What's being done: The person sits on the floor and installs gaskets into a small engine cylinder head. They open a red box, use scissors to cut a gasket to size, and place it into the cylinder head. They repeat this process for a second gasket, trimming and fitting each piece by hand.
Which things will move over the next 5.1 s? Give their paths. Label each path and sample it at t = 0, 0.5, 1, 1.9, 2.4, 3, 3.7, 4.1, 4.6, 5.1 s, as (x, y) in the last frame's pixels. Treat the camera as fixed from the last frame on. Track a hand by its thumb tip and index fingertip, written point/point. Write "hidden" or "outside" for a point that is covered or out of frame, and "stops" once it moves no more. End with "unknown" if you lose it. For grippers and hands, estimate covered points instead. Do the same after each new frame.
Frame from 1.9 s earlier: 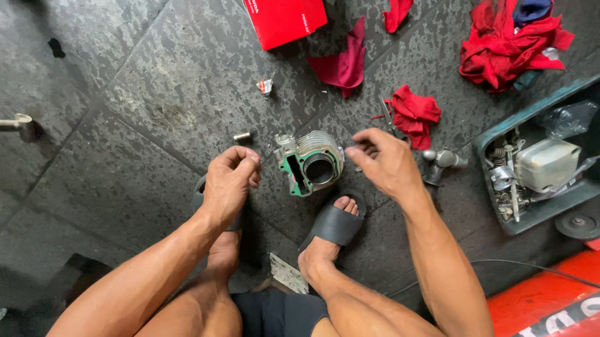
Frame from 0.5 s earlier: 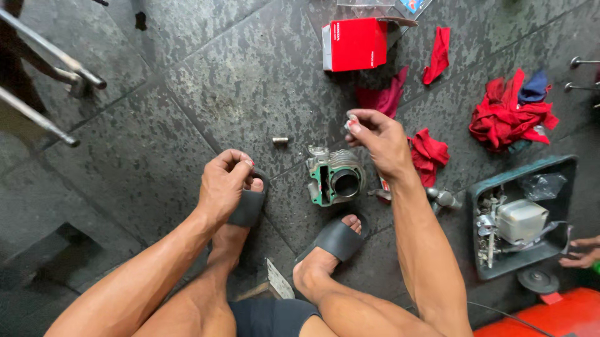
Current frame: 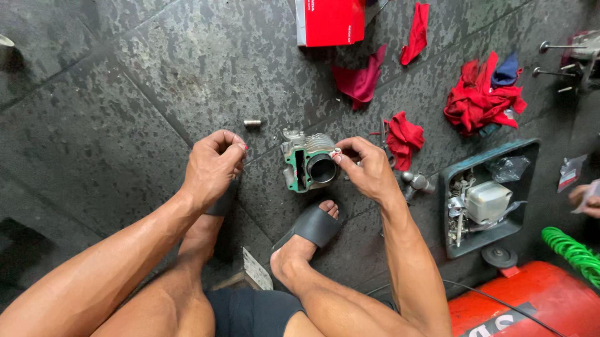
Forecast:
small crumpled sealant tube: (336, 154) (333, 151) (333, 149) (334, 148) (333, 149) (334, 155) (355, 106) stops
tiny reddish gasket ring: (244, 146) (242, 145) (241, 143) (243, 146) (244, 147) (244, 147) (297, 167) (314, 180) (332, 158) (329, 157)
left hand: (241, 146)/(243, 151) (239, 144)/(242, 149) (239, 143)/(240, 148) (241, 144)/(244, 149) (241, 145)/(244, 150) (241, 145)/(243, 149) (296, 163)/(296, 168) (312, 177)/(313, 181) (302, 168)/(301, 170) (298, 160)/(299, 164)
right hand: (337, 156)/(339, 148) (332, 154)/(332, 147) (333, 153)/(333, 145) (333, 149)/(336, 142) (334, 152)/(336, 143) (336, 156)/(333, 147) (321, 175)/(319, 169) (318, 184)/(317, 181) (336, 160)/(338, 155) (334, 156)/(337, 154)

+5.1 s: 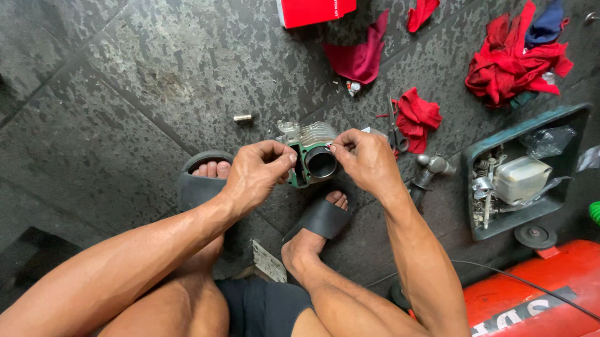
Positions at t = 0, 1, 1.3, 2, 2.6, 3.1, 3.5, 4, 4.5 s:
tiny reddish gasket ring: (329, 146) (326, 187) (325, 184) (333, 148) (325, 188) (340, 160) (329, 146) (330, 145) (334, 143)
left hand: (293, 154)/(296, 157) (323, 179)/(321, 193) (322, 180)/(321, 187) (305, 157)/(305, 162) (321, 185)/(322, 194) (317, 176)/(316, 189) (310, 172)/(308, 185) (308, 174)/(307, 182) (302, 169)/(302, 176)
right hand: (334, 146)/(338, 142) (333, 192)/(331, 185) (332, 187)/(331, 182) (338, 148)/(336, 147) (333, 190)/(329, 184) (340, 158)/(342, 156) (334, 147)/(337, 141) (330, 146)/(337, 136) (336, 143)/(336, 138)

